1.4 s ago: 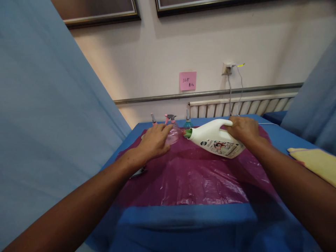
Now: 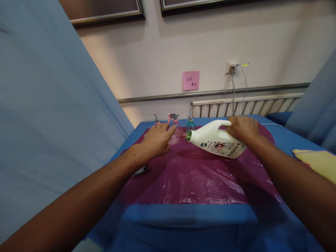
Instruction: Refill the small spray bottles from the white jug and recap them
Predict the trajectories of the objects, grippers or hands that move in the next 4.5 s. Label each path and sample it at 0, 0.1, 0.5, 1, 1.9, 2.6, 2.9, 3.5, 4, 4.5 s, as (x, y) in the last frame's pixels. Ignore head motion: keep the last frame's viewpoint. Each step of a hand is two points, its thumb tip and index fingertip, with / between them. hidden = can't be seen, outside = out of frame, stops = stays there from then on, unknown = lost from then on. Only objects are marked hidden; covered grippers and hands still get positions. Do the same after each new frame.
right hand: (224, 124)/(229, 125) (223, 124)/(229, 125) (220, 125)/(228, 125) (220, 126)/(227, 125) (218, 126)/(226, 125) stops

